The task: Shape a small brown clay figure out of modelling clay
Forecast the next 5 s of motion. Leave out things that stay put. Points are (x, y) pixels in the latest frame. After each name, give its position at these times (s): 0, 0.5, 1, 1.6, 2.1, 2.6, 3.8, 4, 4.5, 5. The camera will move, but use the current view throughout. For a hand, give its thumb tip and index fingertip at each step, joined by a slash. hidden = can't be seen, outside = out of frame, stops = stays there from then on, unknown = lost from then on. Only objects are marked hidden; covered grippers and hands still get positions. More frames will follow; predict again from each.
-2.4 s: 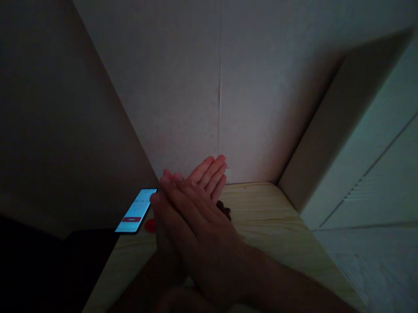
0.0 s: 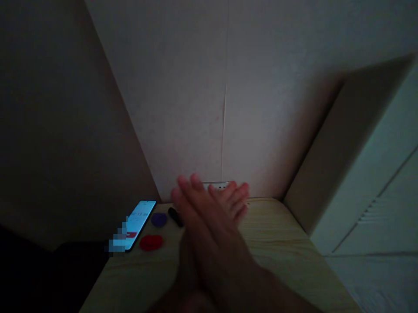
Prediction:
brown clay figure: (226, 235) (226, 235) (226, 235) (226, 235) (226, 235) (226, 235) (222, 228) stops
small brown clay piece: hidden hidden (244, 210) (232, 202) (229, 197) (211, 204) (210, 234) stops
right hand: (173, 255)/(171, 195) (179, 268)/(183, 186) (250, 176)/(247, 151) (282, 159)/(268, 150) (276, 160)/(264, 151) (246, 170)/(243, 166) (223, 239)/(221, 239) (223, 242)/(223, 238) (220, 249)/(224, 241) (222, 246)/(226, 242)

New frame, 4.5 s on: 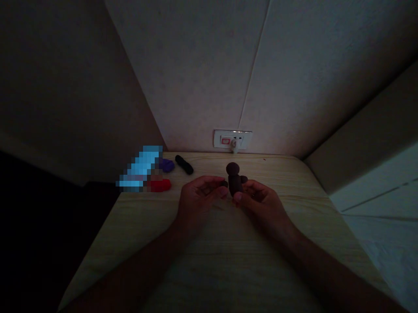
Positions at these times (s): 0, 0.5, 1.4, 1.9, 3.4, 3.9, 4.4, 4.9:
small brown clay piece: (223, 184) (223, 184) (226, 194) (225, 187) stops
left hand: (229, 187)/(223, 181) (229, 189)/(223, 177) (235, 201)/(227, 192) (230, 193)/(229, 181) (225, 188)/(225, 177) (226, 189)/(226, 179) (227, 189)/(223, 176) (227, 188)/(225, 179)

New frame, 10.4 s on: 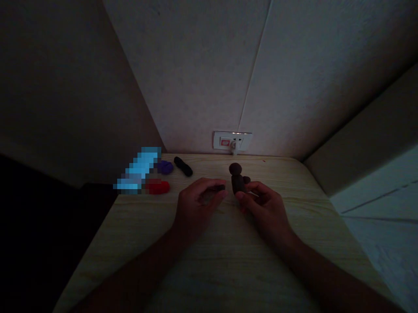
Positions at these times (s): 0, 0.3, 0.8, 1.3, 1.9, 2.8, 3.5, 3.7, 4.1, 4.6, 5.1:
left hand: (226, 193)/(225, 183) (223, 189)/(224, 181) (222, 190)/(228, 181) (224, 191)/(229, 184) (226, 191)/(223, 183) (215, 181)/(219, 184) (225, 192)/(225, 186) (227, 194)/(225, 185) (223, 189)/(227, 186) stops

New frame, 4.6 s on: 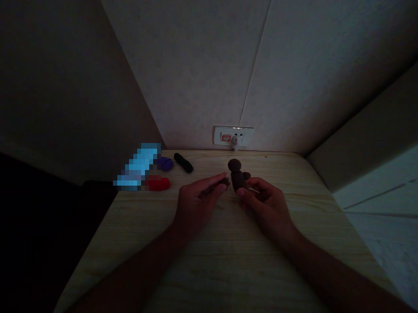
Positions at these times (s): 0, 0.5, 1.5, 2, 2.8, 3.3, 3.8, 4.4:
small brown clay piece: (225, 182) (226, 183) (222, 185) (225, 185) (226, 184) (227, 185) (226, 183) (231, 189)
left hand: (226, 187)/(225, 174) (225, 186)/(227, 178) (227, 188)/(230, 183) (228, 187)/(228, 178) (227, 187)/(227, 180) (227, 189)/(226, 183) (225, 184)/(223, 181) (231, 194)/(227, 192)

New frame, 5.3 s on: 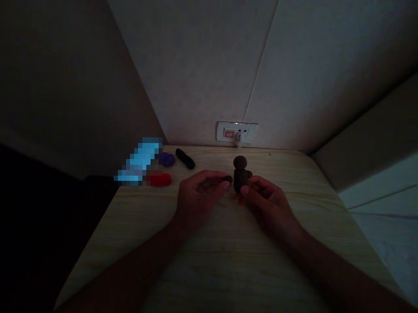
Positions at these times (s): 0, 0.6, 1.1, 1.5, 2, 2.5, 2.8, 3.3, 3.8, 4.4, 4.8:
brown clay figure: (240, 175) (237, 176) (245, 172) (236, 185) (228, 183) stops
small brown clay piece: (228, 180) (227, 179) (223, 175) (225, 179) (234, 188) (241, 193) (242, 196) (242, 208) (243, 210) (243, 204) (244, 207)
left hand: (229, 183)/(227, 177) (228, 182)/(228, 175) (225, 179)/(222, 170) (231, 186)/(229, 173) (236, 189)/(236, 181) (242, 197)/(239, 189) (242, 197)/(238, 194) (239, 209)/(235, 197) (243, 211)/(234, 202) (245, 210)/(241, 197) (241, 210)/(242, 197)
right hand: (240, 188)/(242, 187) (237, 191)/(240, 189) (242, 185)/(248, 181) (239, 195)/(242, 186) (250, 193)/(244, 176) (245, 199)/(238, 188) (243, 202)/(241, 192) (243, 215)/(241, 202) (241, 218)/(237, 206) (241, 210)/(239, 197) (247, 211)/(245, 199)

